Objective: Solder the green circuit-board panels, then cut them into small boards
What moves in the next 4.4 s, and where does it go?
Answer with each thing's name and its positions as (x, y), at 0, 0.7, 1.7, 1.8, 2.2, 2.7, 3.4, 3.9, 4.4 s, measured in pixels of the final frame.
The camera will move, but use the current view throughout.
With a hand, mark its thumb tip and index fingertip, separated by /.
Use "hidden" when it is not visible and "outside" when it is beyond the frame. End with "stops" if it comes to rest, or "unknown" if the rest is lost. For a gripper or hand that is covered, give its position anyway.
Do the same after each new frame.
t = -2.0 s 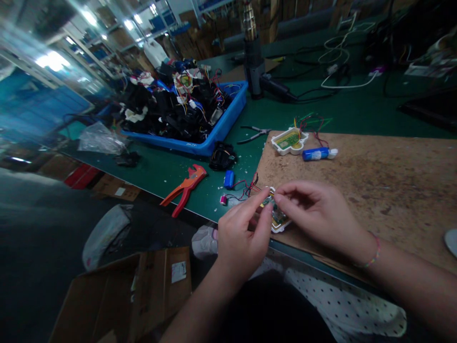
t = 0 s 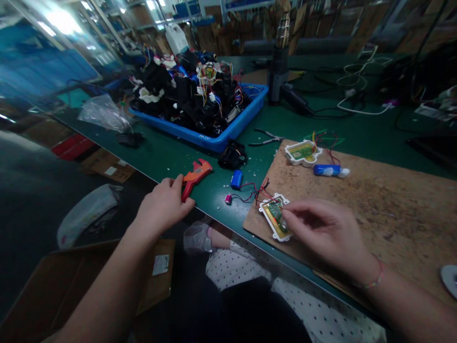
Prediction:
orange wire stripper: (191, 178) (239, 240) (246, 247) (246, 247) (247, 248) (226, 232) (176, 203) (190, 196) (180, 176)
green circuit board in white housing with wired battery: (278, 216) (269, 214) (269, 211) (269, 212) (269, 212) (270, 218) (274, 210) (286, 173) (281, 163)
left hand: (192, 197)/(181, 175) (230, 288)/(256, 257) (241, 280)/(258, 273) (241, 282)/(259, 278) (243, 290)/(251, 285) (232, 283)/(251, 257) (194, 222)/(195, 209) (199, 220)/(197, 207) (189, 195)/(181, 186)
right hand: (285, 218)/(283, 214) (288, 230)/(275, 221) (289, 236)/(277, 224) (288, 237)/(277, 224) (290, 233)/(277, 224) (282, 216)/(283, 215) (289, 229)/(283, 185) (294, 188)/(304, 166) (296, 185)/(291, 168)

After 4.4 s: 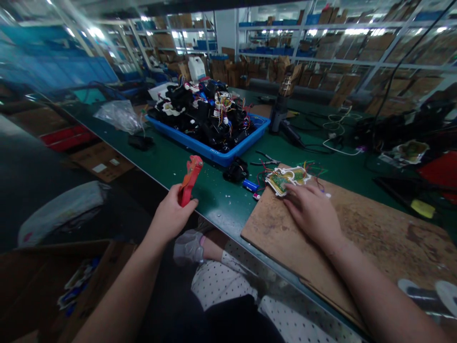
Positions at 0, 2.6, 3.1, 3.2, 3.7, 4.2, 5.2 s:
green circuit board in white housing with wired battery: (280, 182) hidden hidden hidden (285, 190) stops
green circuit board in white housing with wired battery: hidden hidden hidden hidden outside (211, 153) (265, 223)
left hand: (197, 199)/(190, 191) (106, 286)/(101, 285) unknown
right hand: (290, 202)/(287, 187) (173, 260)/(167, 264) unknown

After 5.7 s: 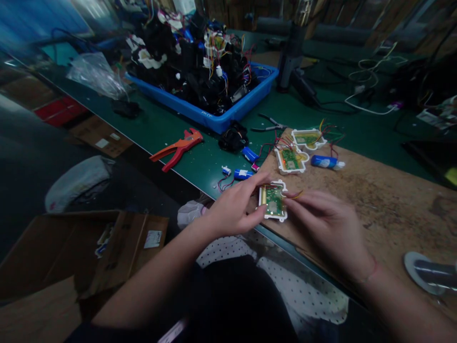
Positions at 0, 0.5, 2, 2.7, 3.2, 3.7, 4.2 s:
green circuit board in white housing with wired battery: (273, 200) (277, 199) (283, 203) stops
left hand: (266, 209)/(273, 174) (270, 193)/(285, 179) (280, 202)/(288, 197) (280, 204)/(286, 202) (278, 202)/(279, 204) (273, 203)/(280, 200) (272, 212)/(282, 201)

